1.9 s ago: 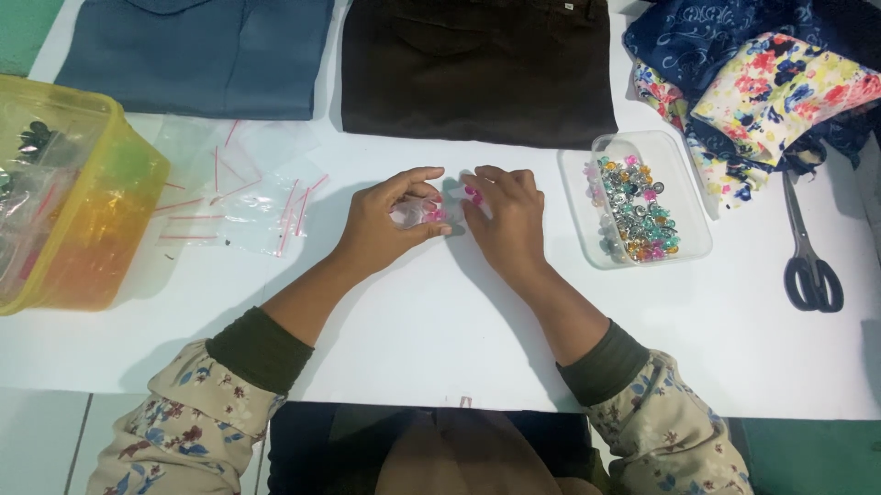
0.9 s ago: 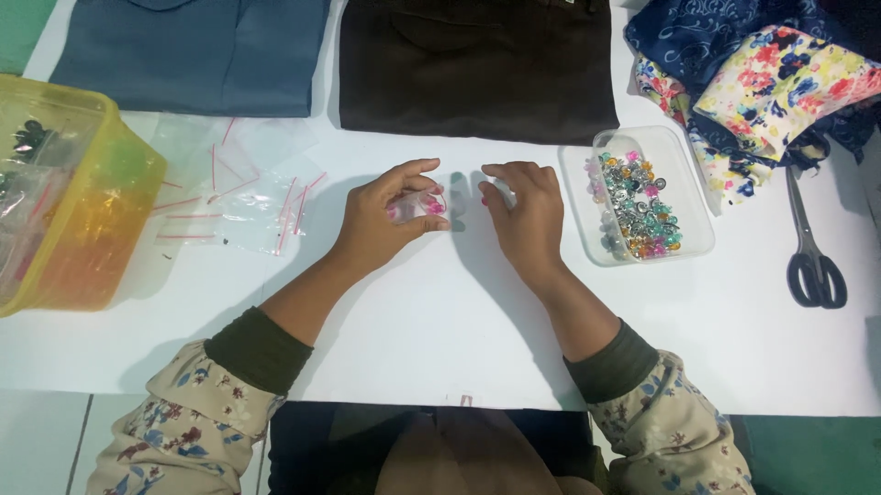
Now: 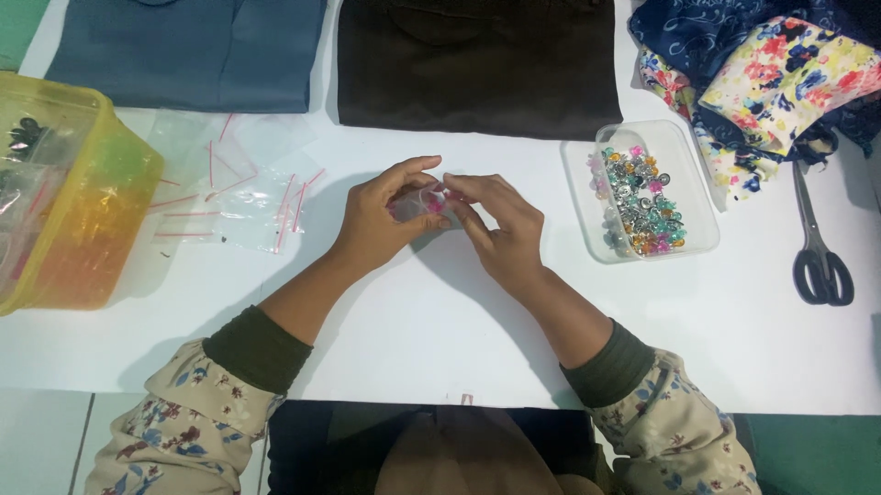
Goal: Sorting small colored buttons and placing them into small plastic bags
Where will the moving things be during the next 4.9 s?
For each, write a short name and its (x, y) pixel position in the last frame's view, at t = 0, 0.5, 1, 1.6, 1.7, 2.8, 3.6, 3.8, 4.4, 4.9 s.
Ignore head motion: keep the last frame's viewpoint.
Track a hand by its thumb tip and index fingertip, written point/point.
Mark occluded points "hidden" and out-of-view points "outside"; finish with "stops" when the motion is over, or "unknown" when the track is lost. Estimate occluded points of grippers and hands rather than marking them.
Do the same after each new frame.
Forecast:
small zip bag with pink buttons: (421, 203) (408, 196) (422, 198) (430, 204) (431, 204) (371, 225) outside outside stops
pink button: hidden (492, 206) (478, 182) hidden hidden hidden hidden hidden hidden hidden
left hand: (451, 220)/(440, 164) (439, 200)/(432, 159) (444, 204)/(445, 162) (432, 202)/(448, 169) (434, 204)/(447, 167) (396, 234)/(391, 237) outside outside outside (358, 216)/(358, 195)
right hand: (448, 201)/(443, 180) (482, 208)/(474, 192) (473, 181)/(477, 159) (450, 209)/(444, 182) (450, 208)/(444, 184) (399, 189)/(400, 185) outside (26, 220)/(57, 231) outside/(1, 204) (446, 212)/(439, 207)

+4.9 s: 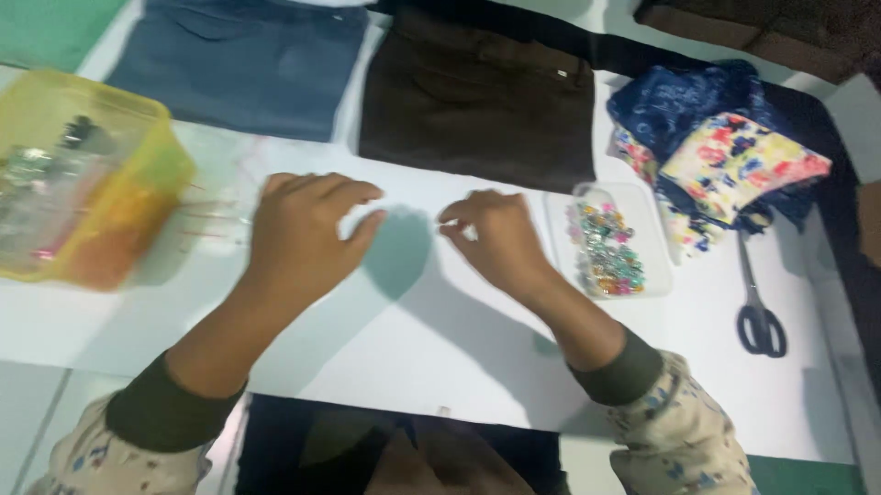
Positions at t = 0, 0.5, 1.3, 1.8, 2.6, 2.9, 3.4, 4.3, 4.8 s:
teal button: hidden hidden hidden hidden (496, 237) (474, 224) (477, 221) stops
left hand: (375, 216)/(380, 198) (590, 265)/(598, 259) (608, 244)/(608, 244) (613, 252)/(617, 249) (471, 224)/(480, 205) (464, 226)/(473, 199) (527, 232)/(552, 207) (596, 221)/(594, 226) (595, 221)/(602, 219)
right hand: (445, 228)/(440, 223) (661, 267)/(652, 254) (632, 267)/(626, 263) (635, 274)/(626, 266) (503, 240)/(506, 234) (480, 226)/(487, 220) (588, 211)/(590, 200) (646, 221)/(640, 205) (630, 233)/(623, 227)

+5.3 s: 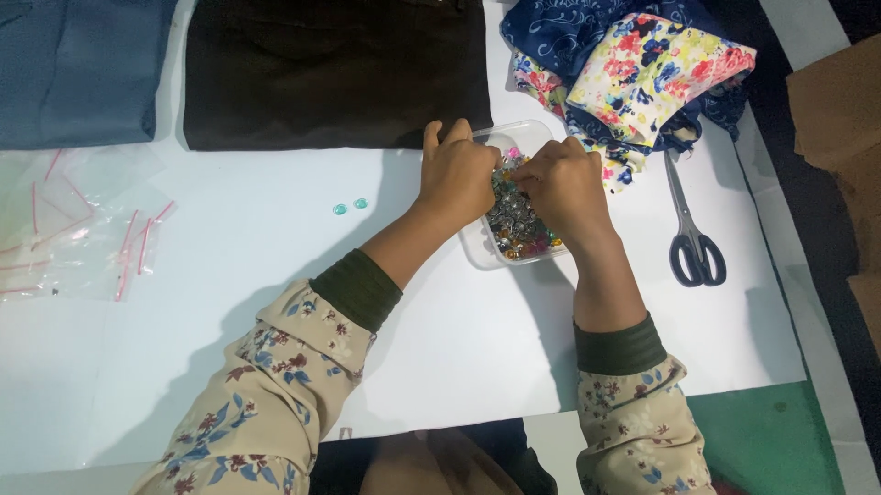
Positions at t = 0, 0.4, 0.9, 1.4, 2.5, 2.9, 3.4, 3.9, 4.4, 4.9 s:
teal button: hidden hidden hidden hidden hidden hidden (574, 190) (466, 204) (363, 218) (356, 210)
teal button: hidden hidden hidden hidden hidden hidden hidden (438, 219) (350, 221) (351, 218)
left hand: (487, 179)/(497, 170) (495, 177)/(503, 169) (435, 166)/(437, 151) (335, 224)/(334, 219) (527, 205)/(533, 199) (525, 199)/(525, 197) (536, 202)/(540, 202) (432, 225)/(433, 217) (334, 239)/(336, 232) (329, 231)/(329, 223)
right hand: (522, 182)/(516, 177) (520, 188)/(515, 180) (510, 169)/(516, 160) (369, 226)/(370, 215) (553, 207)/(548, 196) (556, 207)/(551, 198) (573, 198)/(579, 187) (491, 213)/(483, 194) (366, 230)/(364, 215) (365, 230)/(356, 210)

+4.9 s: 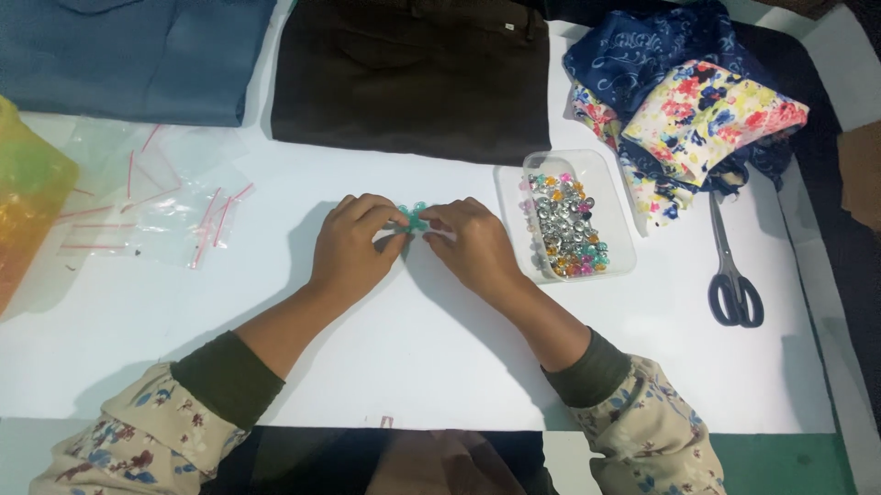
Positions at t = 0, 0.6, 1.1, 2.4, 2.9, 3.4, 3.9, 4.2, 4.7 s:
teal button: hidden hidden hidden (603, 233) (455, 248) (418, 238) (415, 238) (417, 236) (423, 233)
left hand: (399, 232)/(402, 224) (570, 256)/(577, 249) (586, 245)/(587, 244) (584, 236)/(587, 230) (411, 245)/(415, 236) (404, 247)/(406, 241) (401, 240)/(404, 237) (395, 240)/(396, 240) (391, 231)/(389, 231)
right hand: (432, 235)/(426, 215) (613, 240)/(612, 229) (622, 255)/(616, 245) (615, 246)/(614, 229) (467, 259)/(458, 246) (427, 244)/(421, 237) (425, 238)/(418, 233) (423, 238)/(421, 233) (443, 218)/(439, 219)

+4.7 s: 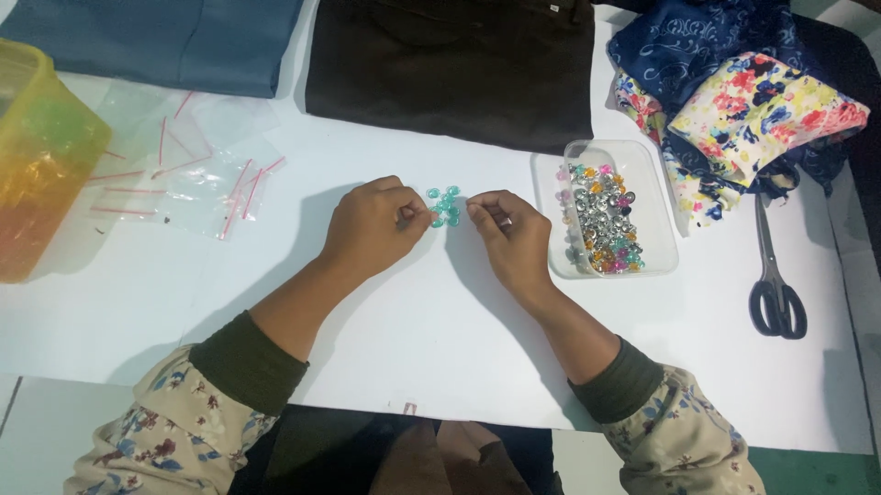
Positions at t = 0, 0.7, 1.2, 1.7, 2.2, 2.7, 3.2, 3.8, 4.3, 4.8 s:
small clear zip bag with red strip: (211, 197) (211, 197) (216, 192) (197, 195) (326, 166) (391, 151) (382, 146) (393, 184) (389, 190) (378, 181)
teal button: (453, 191) (453, 191) (453, 191) (453, 191) hidden hidden hidden hidden hidden (432, 195)
left hand: (420, 216)/(419, 217) (179, 191)/(171, 164) (210, 218)/(209, 212) (196, 205)/(192, 203) (314, 153)/(318, 168) (388, 148)/(392, 144) (383, 153)/(359, 157) (387, 200)/(399, 135) (405, 205)/(411, 164) (406, 201)/(393, 162)
right hand: (475, 206)/(470, 206) (217, 229)/(221, 229) (230, 211)/(222, 204) (239, 225)/(189, 179) (343, 158)/(342, 150) (408, 148)/(411, 139) (387, 149)/(399, 137) (404, 185)/(399, 178) (399, 192)/(402, 183) (435, 193)/(429, 183)

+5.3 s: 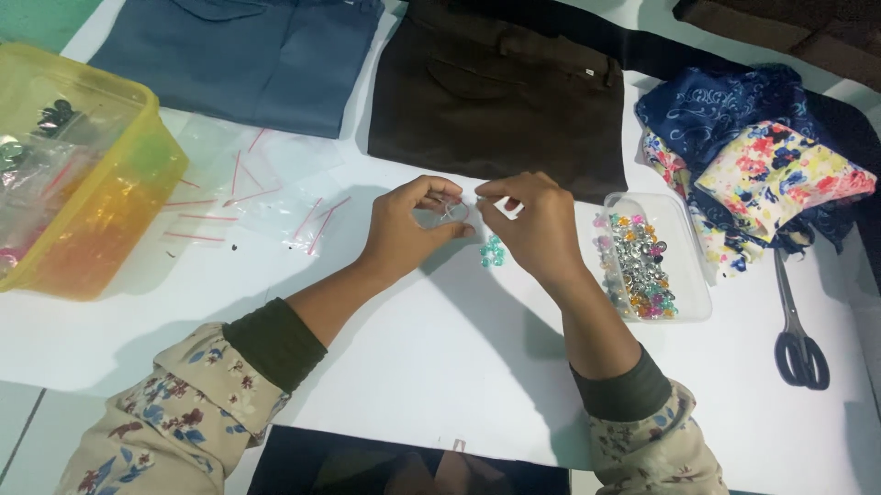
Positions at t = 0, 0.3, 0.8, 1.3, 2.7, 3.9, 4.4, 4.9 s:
small clear zip bag with red strip: (445, 212) (449, 214) (455, 218) (454, 217) (458, 222) (462, 227) (457, 222) (451, 221)
teal button: hidden hidden (499, 226) (480, 200) hidden hidden hidden hidden
teal button: (494, 241) (494, 241) (494, 241) (494, 241) (483, 207) hidden hidden hidden
left hand: (477, 230)/(460, 196) (481, 233)/(462, 199) (483, 236)/(467, 201) (487, 232)/(467, 200) (485, 241)/(470, 207) (484, 249)/(476, 212) (481, 241)/(472, 207) (479, 235)/(469, 205)
right hand: (482, 204)/(482, 189) (474, 212)/(469, 192) (510, 228)/(503, 228) (487, 210)/(483, 194) (489, 214)/(487, 199) (489, 295)/(483, 273) (492, 288)/(484, 264) (510, 239)/(497, 227)

